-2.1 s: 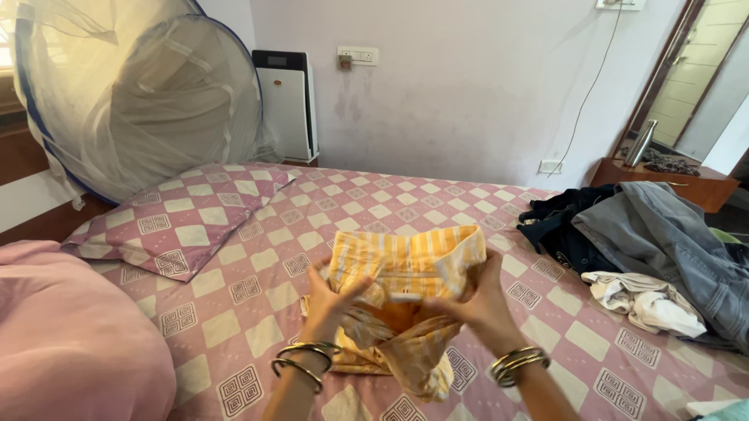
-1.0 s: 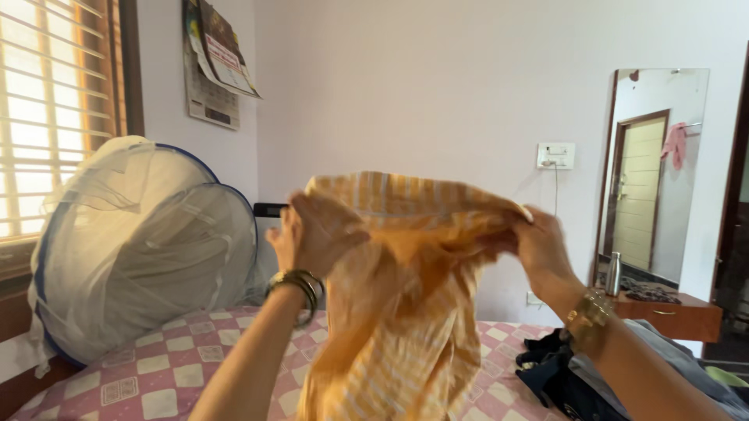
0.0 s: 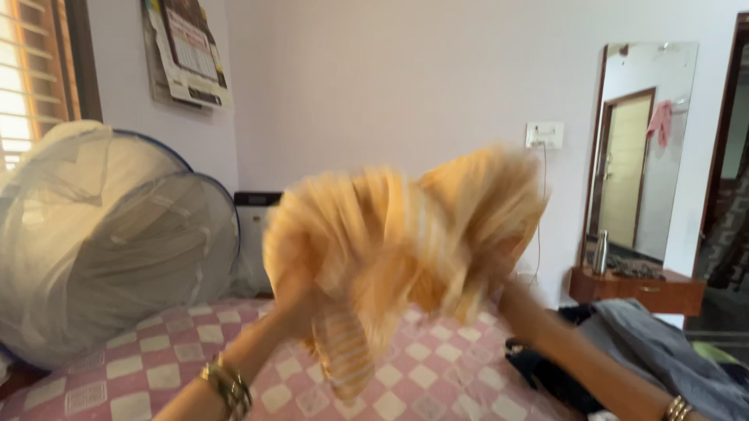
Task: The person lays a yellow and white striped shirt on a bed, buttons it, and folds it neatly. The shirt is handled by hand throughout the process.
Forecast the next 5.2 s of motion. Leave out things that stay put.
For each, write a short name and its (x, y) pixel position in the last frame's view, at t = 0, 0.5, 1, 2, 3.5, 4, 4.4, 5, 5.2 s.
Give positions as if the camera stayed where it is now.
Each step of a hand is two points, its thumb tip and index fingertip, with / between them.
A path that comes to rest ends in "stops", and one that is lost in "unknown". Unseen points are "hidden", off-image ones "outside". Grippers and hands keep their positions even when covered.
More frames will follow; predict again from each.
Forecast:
yellow and white striped shirt: (398, 251) (411, 306) outside outside outside outside outside outside outside
left hand: (313, 218)/(309, 190) (320, 288)/(318, 279) outside outside outside outside outside outside outside
right hand: (515, 211)/(527, 198) (517, 271)/(523, 251) outside outside outside outside outside outside outside

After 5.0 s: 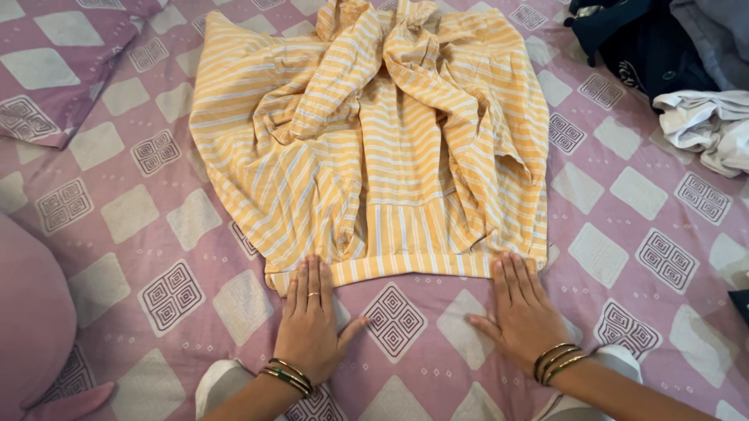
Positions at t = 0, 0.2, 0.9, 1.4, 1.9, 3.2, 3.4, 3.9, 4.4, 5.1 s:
yellow and white striped shirt: (380, 146) (379, 156) (378, 103) (399, 198) (340, 242) (347, 263) stops
left hand: (370, 317)/(324, 263) (402, 311)/(385, 261) (264, 202)/(280, 187) (128, 126)/(158, 124) (378, 241)/(367, 221) (416, 272)/(401, 262) (420, 270)/(410, 268) (383, 248)/(380, 248) (387, 258)/(392, 259) (389, 250)/(390, 258)
right hand: (466, 307)/(498, 252) (418, 308)/(434, 260) (548, 196)/(543, 184) (709, 134)/(664, 120) (453, 236)/(466, 237) (428, 260)/(418, 252) (421, 269)/(430, 251) (412, 274)/(409, 260) (405, 274)/(408, 265) (406, 279)/(410, 265)

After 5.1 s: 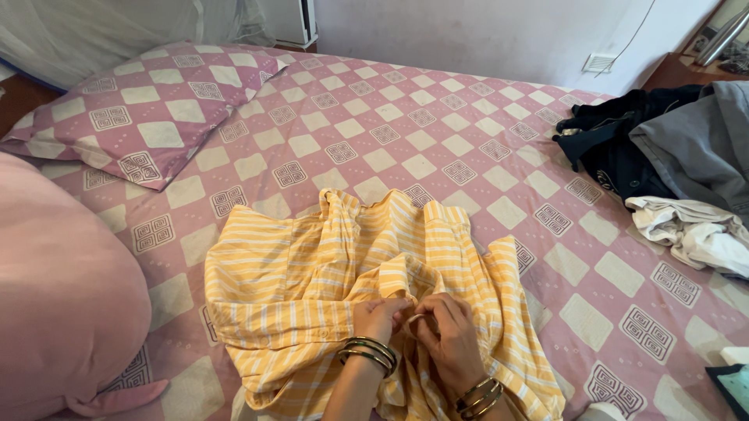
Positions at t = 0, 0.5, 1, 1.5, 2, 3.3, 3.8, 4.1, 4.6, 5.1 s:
yellow and white striped shirt: (369, 306) (368, 307) (371, 307) (375, 308) (372, 311) (373, 313) (373, 314) (369, 309) (380, 297) (379, 226)
left hand: (404, 299)/(405, 306) (406, 297)/(407, 309) (414, 298)/(406, 311) (411, 303)/(404, 307) (413, 313)/(414, 307) (420, 318)/(417, 310) (423, 318)/(420, 310) (381, 295)/(384, 303) (377, 233)/(363, 237) (329, 216)/(288, 183)
right hand: (418, 320)/(422, 309) (415, 319)/(419, 308) (418, 324)/(422, 306) (423, 328)/(424, 305) (427, 315)/(430, 302) (428, 315)/(432, 309) (435, 310)/(434, 306) (446, 300)/(450, 291) (490, 253)/(484, 256) (458, 253)/(483, 220)

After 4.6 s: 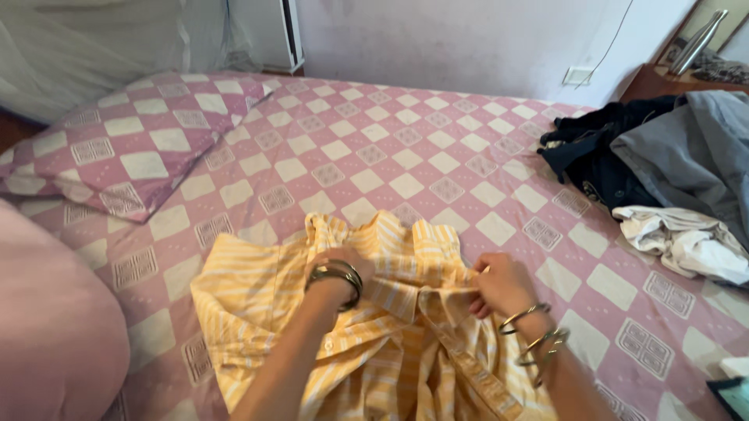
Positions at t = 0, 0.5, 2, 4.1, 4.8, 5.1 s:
yellow and white striped shirt: (369, 327) (367, 252) (371, 268) hidden hidden hidden
left hand: (363, 261)/(351, 265) (315, 245)/(273, 214) (329, 251)/(306, 234) (367, 156)/(370, 136) (371, 151)/(373, 136) (390, 174)/(370, 151)
right hand: (478, 277)/(473, 280) (449, 276)/(472, 240) (423, 264)/(430, 252) (429, 72)/(439, 64) (417, 104)/(429, 81) (425, 181)/(424, 157)

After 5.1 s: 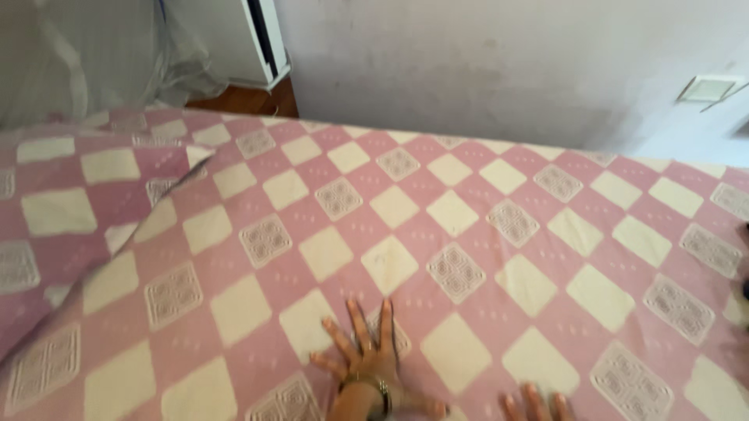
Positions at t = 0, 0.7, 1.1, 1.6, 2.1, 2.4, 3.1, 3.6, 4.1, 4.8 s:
left hand: (418, 393)/(379, 309) outside outside outside outside outside unknown
right hand: (489, 396)/(492, 361) outside outside outside outside outside unknown

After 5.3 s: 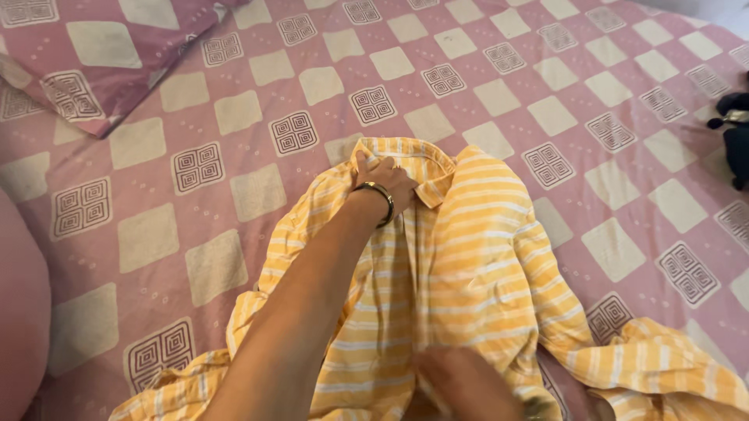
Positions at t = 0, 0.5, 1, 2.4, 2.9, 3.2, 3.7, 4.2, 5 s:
yellow and white striped shirt: (412, 304) (411, 311) (403, 324) (408, 322) stops
left hand: (404, 191)/(408, 189) (411, 207)/(423, 178) (398, 312)/(399, 298) (405, 305)/(400, 303) (399, 304)/(398, 303) (405, 306)/(400, 308) (407, 302)/(405, 305) (404, 301)/(402, 306) (403, 302)/(400, 298)
right hand: (417, 369)/(417, 368) (411, 360)/(409, 360) (422, 295)/(428, 292) (411, 313)/(419, 314) (413, 313)/(423, 315) (414, 309)/(421, 310) (414, 312)/(413, 312) (423, 303)/(418, 312) (411, 310)/(412, 305)

